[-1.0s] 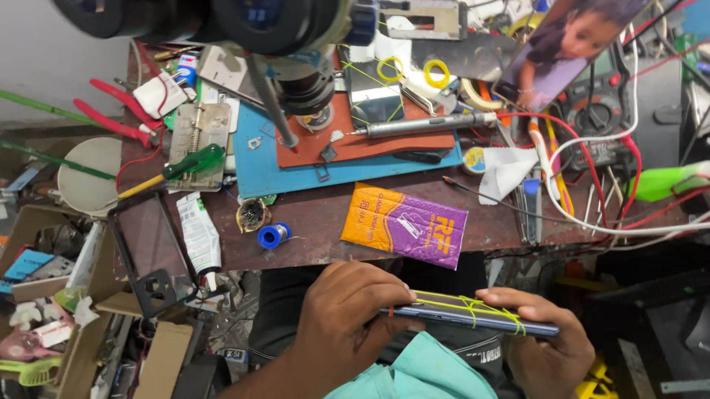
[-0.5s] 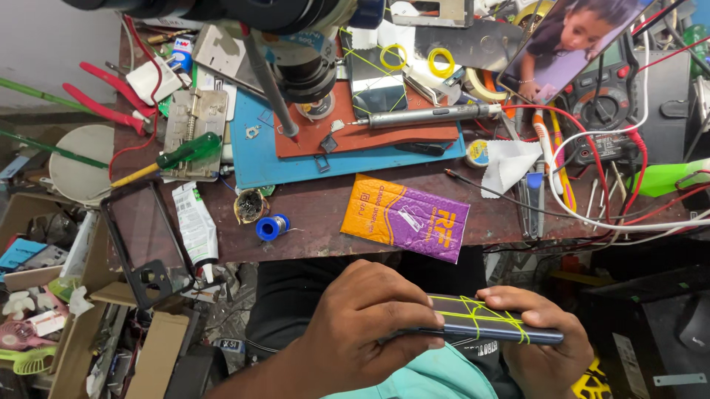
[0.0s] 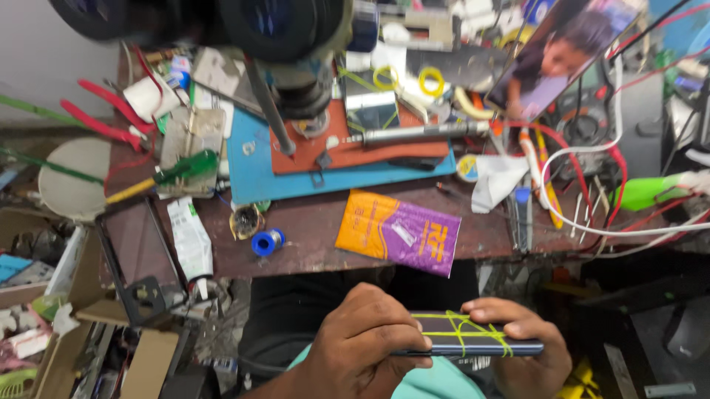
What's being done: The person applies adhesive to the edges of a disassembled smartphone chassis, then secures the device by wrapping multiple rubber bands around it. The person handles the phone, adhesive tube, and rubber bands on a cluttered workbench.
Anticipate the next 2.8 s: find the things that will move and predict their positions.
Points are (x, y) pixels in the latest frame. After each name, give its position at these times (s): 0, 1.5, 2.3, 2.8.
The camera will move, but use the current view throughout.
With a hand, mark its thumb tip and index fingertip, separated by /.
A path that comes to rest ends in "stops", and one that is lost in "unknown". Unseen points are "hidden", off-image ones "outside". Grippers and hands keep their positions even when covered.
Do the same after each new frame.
smartphone wrapped in rubber bands: (460, 335) (310, 279) (320, 300) (347, 330)
bunch of yellow rubber bands: (385, 78) (359, 125) (383, 85) (365, 119)
single yellow rubber band: hidden hidden (327, 228) (363, 281)
left hand: (434, 367)/(423, 343) (289, 228)/(330, 244) (317, 240)/(326, 245) (354, 269)/(355, 276)
right hand: (487, 344)/(510, 324) (364, 144)/(377, 139) (389, 99)/(394, 85) (368, 268)/(358, 264)

